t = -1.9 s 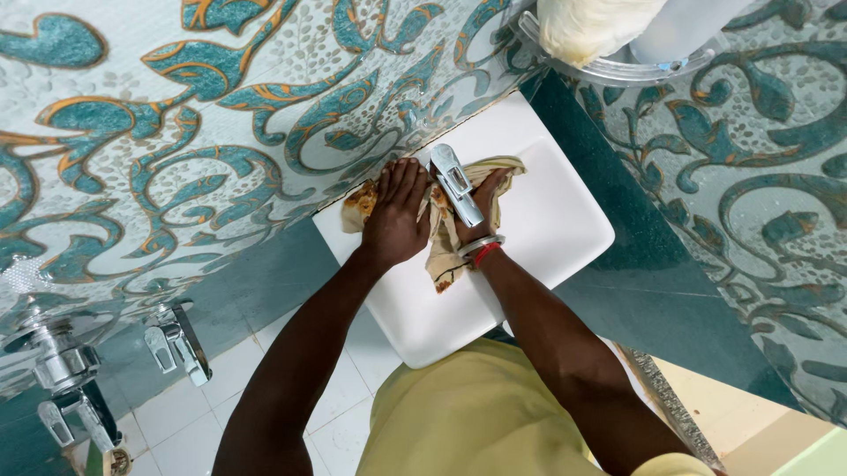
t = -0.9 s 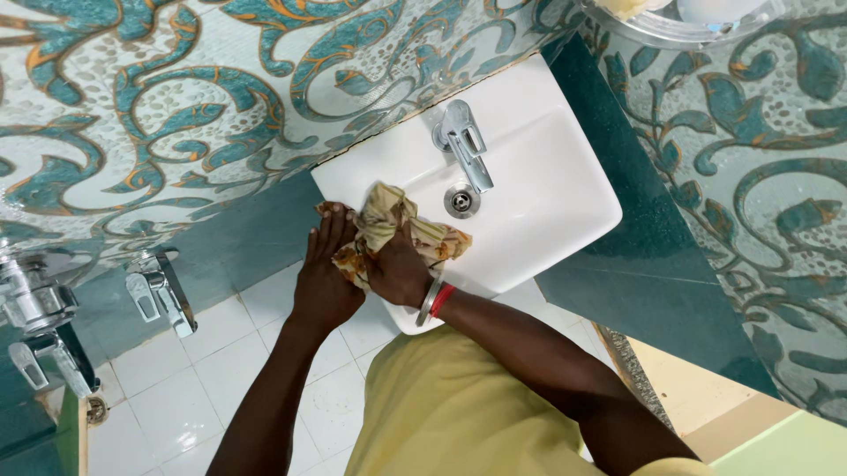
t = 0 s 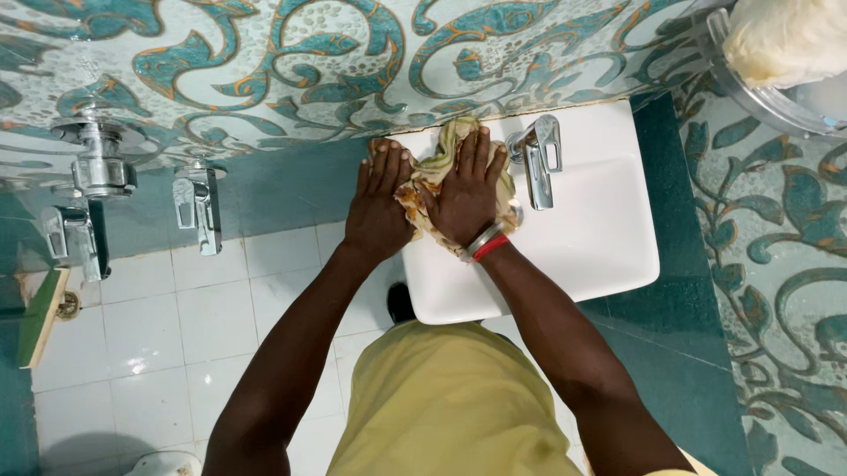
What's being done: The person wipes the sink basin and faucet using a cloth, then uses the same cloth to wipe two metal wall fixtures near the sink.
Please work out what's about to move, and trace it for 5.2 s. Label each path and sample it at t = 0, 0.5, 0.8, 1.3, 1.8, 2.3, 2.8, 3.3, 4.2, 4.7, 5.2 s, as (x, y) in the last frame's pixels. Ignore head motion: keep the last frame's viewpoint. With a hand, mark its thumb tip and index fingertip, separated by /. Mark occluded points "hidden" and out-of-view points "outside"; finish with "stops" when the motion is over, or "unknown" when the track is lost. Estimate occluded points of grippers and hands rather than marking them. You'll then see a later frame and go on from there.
beige cloth with orange-brown pattern: (447, 178) (442, 202) (453, 215) (527, 207) (616, 145) (615, 127) (613, 127) (600, 127) (645, 212) (625, 287) (587, 299)
left hand: (407, 205)/(401, 151) (439, 212)/(446, 163) (477, 219)/(472, 174) (540, 222)/(545, 178) (628, 183)/(606, 135) (606, 175)/(596, 121) (617, 171)/(591, 127) (608, 166)/(583, 115) (647, 301)/(662, 223) (591, 360)/(640, 297) (549, 366)/(553, 335)
right hand: (419, 182)/(461, 144) (467, 230)/(486, 197) (504, 234)/(510, 225) (577, 225)/(562, 233) (603, 181)/(613, 145) (604, 144)/(631, 125) (606, 141)/(622, 118) (619, 137)/(642, 112) (656, 243)/(635, 256) (628, 309)/(595, 300) (581, 323)/(553, 324)

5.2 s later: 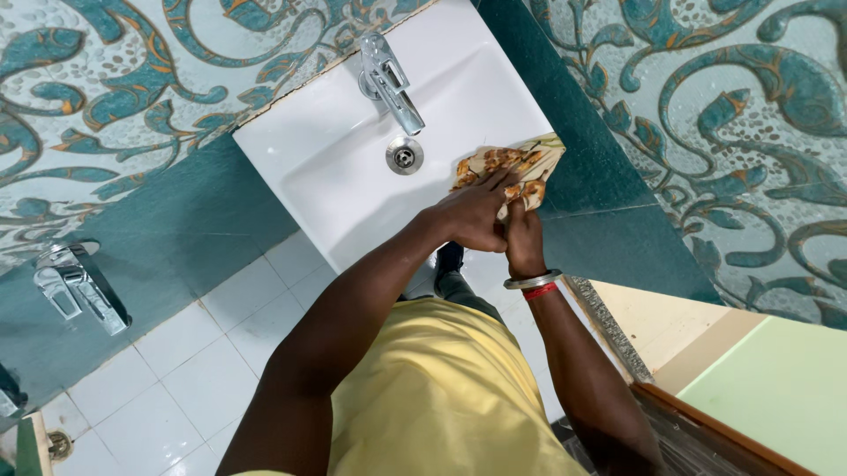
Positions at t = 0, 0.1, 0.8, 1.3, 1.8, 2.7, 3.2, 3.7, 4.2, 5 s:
beige cloth with orange-brown pattern: (510, 172) (508, 179) (473, 192) (400, 264) (350, 279) (277, 229) (319, 112) (379, 54) (394, 41) (359, 133)
left hand: (497, 247)/(493, 219) (491, 257)/(488, 224) (502, 261)/(483, 196) (420, 363)/(386, 271) (377, 361)/(323, 294) (266, 273)/(270, 240) (312, 123)/(335, 106) (361, 27)/(392, 45) (369, 32)/(390, 47) (371, 178)/(375, 166)
right hand: (519, 198)/(499, 214) (512, 211)/(495, 222) (493, 192)/(484, 196) (411, 264)/(394, 274) (346, 318)/(364, 271) (321, 278)/(297, 224) (357, 206)/(380, 146) (427, 252)/(452, 178) (418, 242)/(450, 181) (433, 241)/(455, 180)

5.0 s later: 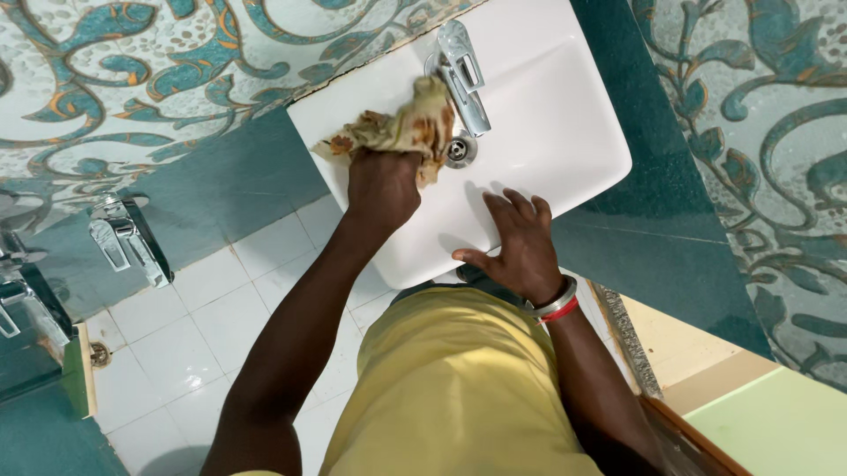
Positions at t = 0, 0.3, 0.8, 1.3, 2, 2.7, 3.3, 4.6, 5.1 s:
beige cloth with orange-brown pattern: (400, 132) (406, 184) (442, 162) (465, 229) (513, 175) (428, 238) (525, 167) (430, 202) (443, 154)
left hand: (404, 180)/(410, 168) (420, 234)/(425, 218) (459, 185)/(477, 160) (486, 252)/(495, 235) (535, 221)/(539, 177) (450, 292)/(453, 260) (566, 255)/(573, 193) (486, 273)/(476, 245) (491, 213)/(479, 187)
right hand: (456, 258)/(489, 198) (507, 244)/(563, 185) (506, 244)/(551, 189) (513, 255)/(569, 186) (473, 220)/(507, 162) (406, 309)/(431, 230) (523, 202)/(554, 164) (431, 236)/(450, 211) (426, 190)/(440, 165)

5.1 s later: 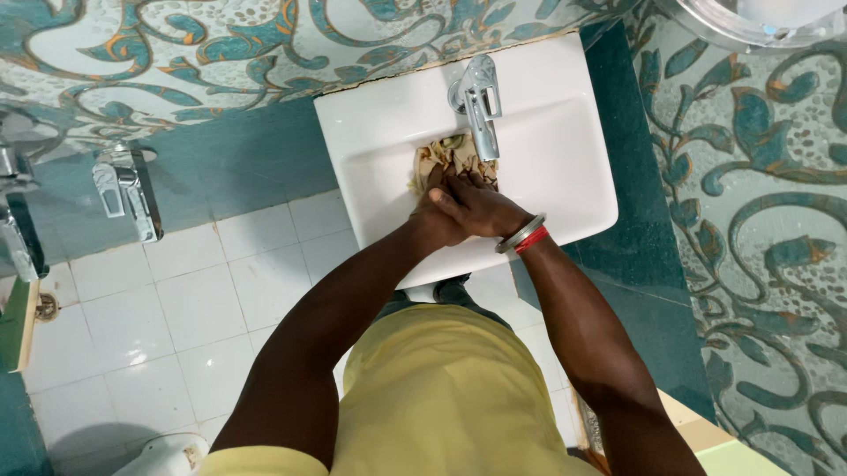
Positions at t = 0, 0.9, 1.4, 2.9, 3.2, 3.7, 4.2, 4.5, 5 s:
beige cloth with orange-brown pattern: (454, 165) (443, 166) (455, 163) (454, 177) (453, 213) (447, 204) (451, 203) (444, 199) (464, 206)
left hand: (488, 231)/(482, 204) (493, 228)/(494, 190) (480, 225)/(487, 180) (487, 239)/(486, 217) (477, 284)/(469, 267) (461, 244)/(459, 216) (465, 239)/(449, 239) (456, 244)/(444, 235) (467, 240)/(464, 204)
right hand: (432, 194)/(449, 175) (436, 177)/(460, 161) (424, 190)/(463, 158) (432, 192)/(459, 193) (449, 245)/(457, 233) (438, 285)/(454, 236) (444, 267)/(456, 246) (460, 235)/(458, 225) (495, 180)/(488, 175)

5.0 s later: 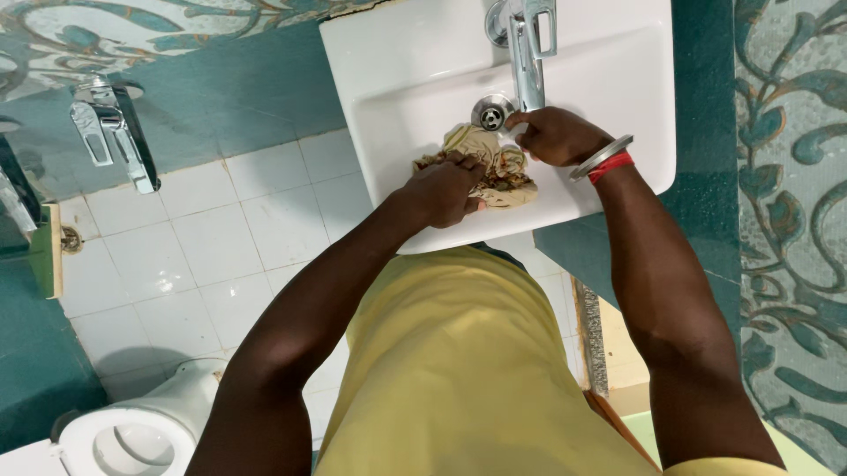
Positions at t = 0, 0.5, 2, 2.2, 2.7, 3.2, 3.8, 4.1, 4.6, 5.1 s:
beige cloth with orange-brown pattern: (482, 167) (479, 167) (465, 154) (456, 169) (460, 187) (444, 185) (453, 122) (470, 108) (542, 108) (528, 136)
left hand: (483, 207)/(481, 164) (483, 205)/(481, 161) (477, 202)/(475, 169) (474, 227)/(469, 212) (457, 231)/(471, 203) (454, 231)/(455, 208) (465, 165)/(470, 117) (500, 145)/(502, 97) (551, 157)/(581, 106) (522, 176)/(541, 160)
right hand: (520, 138)/(511, 130) (510, 141)/(507, 127) (471, 191)/(479, 169) (471, 202)/(485, 190) (469, 219)/(478, 198) (473, 213)/(476, 207) (481, 155)/(481, 116) (506, 141)/(514, 116) (562, 147)/(575, 142) (538, 163)/(565, 164)

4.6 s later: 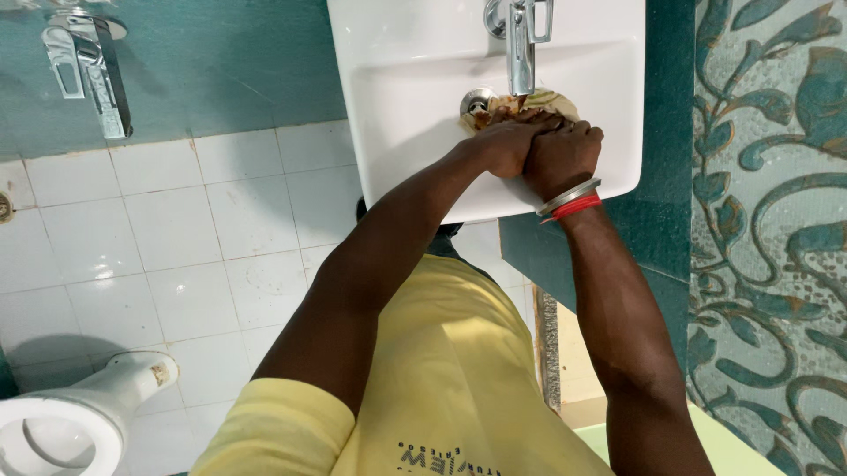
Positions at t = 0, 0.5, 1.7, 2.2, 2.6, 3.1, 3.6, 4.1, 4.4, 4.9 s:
beige cloth with orange-brown pattern: (521, 114) (507, 138) (406, 111) (424, 88) (547, 87) (489, 105) (488, 104) (489, 106) hidden hidden
left hand: (526, 161)/(557, 115) (499, 175)/(517, 162) (480, 173)/(463, 107) (615, 11)/outside (603, 19)/(585, 5) (624, 39)/(591, 1) (595, 51)/(561, 15) (595, 54)/(565, 5) (592, 56)/(554, 6) (595, 53)/(551, 14)
right hand: (537, 152)/(549, 149) (514, 164)/(539, 168) (401, 154)/(411, 133) (426, 113)/(436, 108) (538, 96)/(545, 96) (464, 91)/(471, 68) (483, 115)/(493, 98) (499, 108)/(501, 88) (401, 107)/(401, 87) (430, 104)/(435, 82)

